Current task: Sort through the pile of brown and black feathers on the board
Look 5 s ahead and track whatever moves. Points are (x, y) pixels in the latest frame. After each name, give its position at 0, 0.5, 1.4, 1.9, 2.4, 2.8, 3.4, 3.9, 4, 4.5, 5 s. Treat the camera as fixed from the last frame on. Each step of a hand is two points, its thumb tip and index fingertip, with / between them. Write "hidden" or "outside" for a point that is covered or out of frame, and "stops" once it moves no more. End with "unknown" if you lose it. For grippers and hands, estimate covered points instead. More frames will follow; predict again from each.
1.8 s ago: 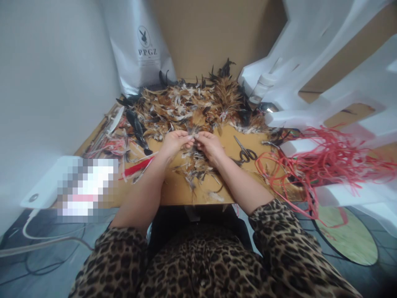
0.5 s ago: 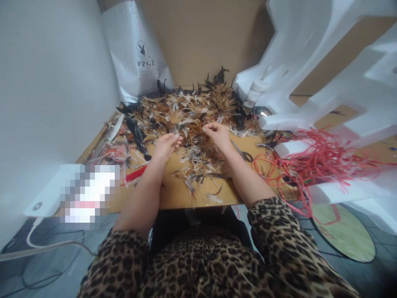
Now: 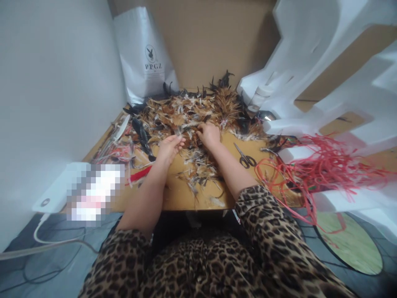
bunch of brown feathers: (178, 127) (178, 128) (184, 132) (184, 132) (187, 130) (187, 131) (188, 132) (173, 123) (172, 122) (177, 124) (181, 127)
brown feather with dark tip: (197, 128) (205, 133) (195, 134) (197, 131) hidden hidden hidden hidden hidden hidden hidden
left hand: (182, 137)/(182, 138) (183, 137)/(182, 138) (186, 142)/(187, 141) (187, 142)/(187, 142) (189, 141)/(189, 142) (187, 141)/(187, 140) (191, 143)/(191, 144) (178, 134)/(177, 134) (178, 135)/(177, 133) (182, 136)/(181, 137) (185, 139)/(185, 138)
right hand: (199, 131)/(199, 130) (211, 133)/(209, 134) (201, 133)/(200, 134) (205, 130)/(204, 128) (191, 136)/(191, 139) (194, 135)/(198, 140) (191, 139)/(194, 140) (215, 122)/(210, 132) (209, 125)/(208, 134) (204, 132)/(201, 129) (203, 128)/(207, 131)

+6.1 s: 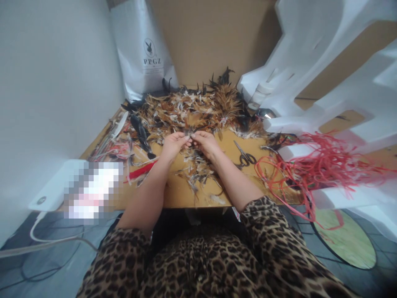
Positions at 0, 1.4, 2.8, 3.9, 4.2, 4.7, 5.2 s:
bunch of brown feathers: (189, 127) (189, 129) (177, 124) (184, 125) (187, 127) stops
left hand: (190, 137)/(189, 137) (193, 141)/(192, 142) (182, 133)/(181, 134) (189, 136)/(188, 137) (190, 138)/(190, 139) (189, 136)/(188, 138) (191, 139)/(190, 141)

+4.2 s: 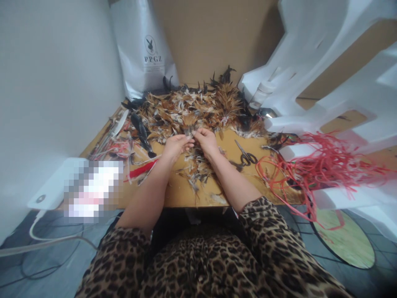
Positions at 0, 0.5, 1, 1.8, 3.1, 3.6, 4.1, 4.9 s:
bunch of brown feathers: (188, 126) (186, 125) (188, 127) (188, 126) (180, 122) (179, 120) (176, 119) (183, 126)
long thin dark feather: hidden hidden hidden hidden (197, 126) (195, 140) (190, 133) (203, 135)
left hand: (191, 137)/(191, 138) (190, 135)/(189, 137) (192, 138)/(191, 139) (190, 139)/(190, 139) (184, 131)/(185, 133) (184, 130)/(184, 130) (179, 128)/(180, 127) (186, 135)/(186, 134)
right hand: (193, 131)/(196, 137) (191, 134)/(194, 137) (191, 133)/(193, 137) (190, 139)/(190, 134) (200, 127)/(198, 130) (190, 139)/(193, 140) (196, 138)/(197, 134) (188, 140)/(191, 141)

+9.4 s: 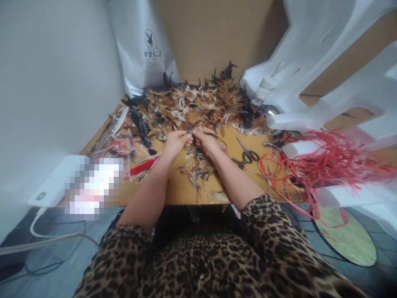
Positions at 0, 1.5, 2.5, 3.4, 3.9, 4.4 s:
long thin dark feather: hidden (200, 139) (214, 132) (215, 131) (215, 130) (214, 133)
left hand: (194, 135)/(192, 137) (185, 132)/(185, 132) (189, 135)/(190, 134) (193, 136)/(192, 138) (190, 135)/(192, 134) (190, 132)/(189, 133)

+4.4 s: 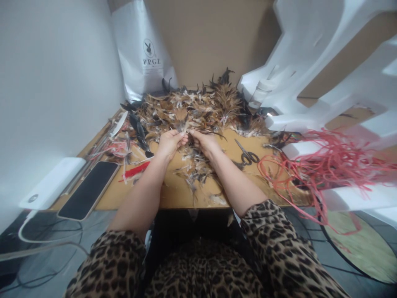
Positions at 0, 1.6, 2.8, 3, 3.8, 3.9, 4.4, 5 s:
bunch of brown feathers: (182, 123) (186, 124) (191, 126) (184, 124) (185, 125) (185, 125) (186, 126) (189, 125)
left hand: (187, 133)/(185, 135) (190, 136)/(190, 137) (194, 142)/(194, 143) (190, 137)/(190, 137) (190, 138)/(190, 139) (190, 138)/(190, 139) (191, 139)/(191, 142) (192, 140)/(192, 143)
right hand: (189, 130)/(195, 134) (191, 130)/(192, 133) (195, 122)/(186, 129) (191, 125)/(185, 132) (188, 132)/(189, 133) (188, 132)/(189, 133) (189, 133)/(190, 133) (186, 133)/(192, 140)

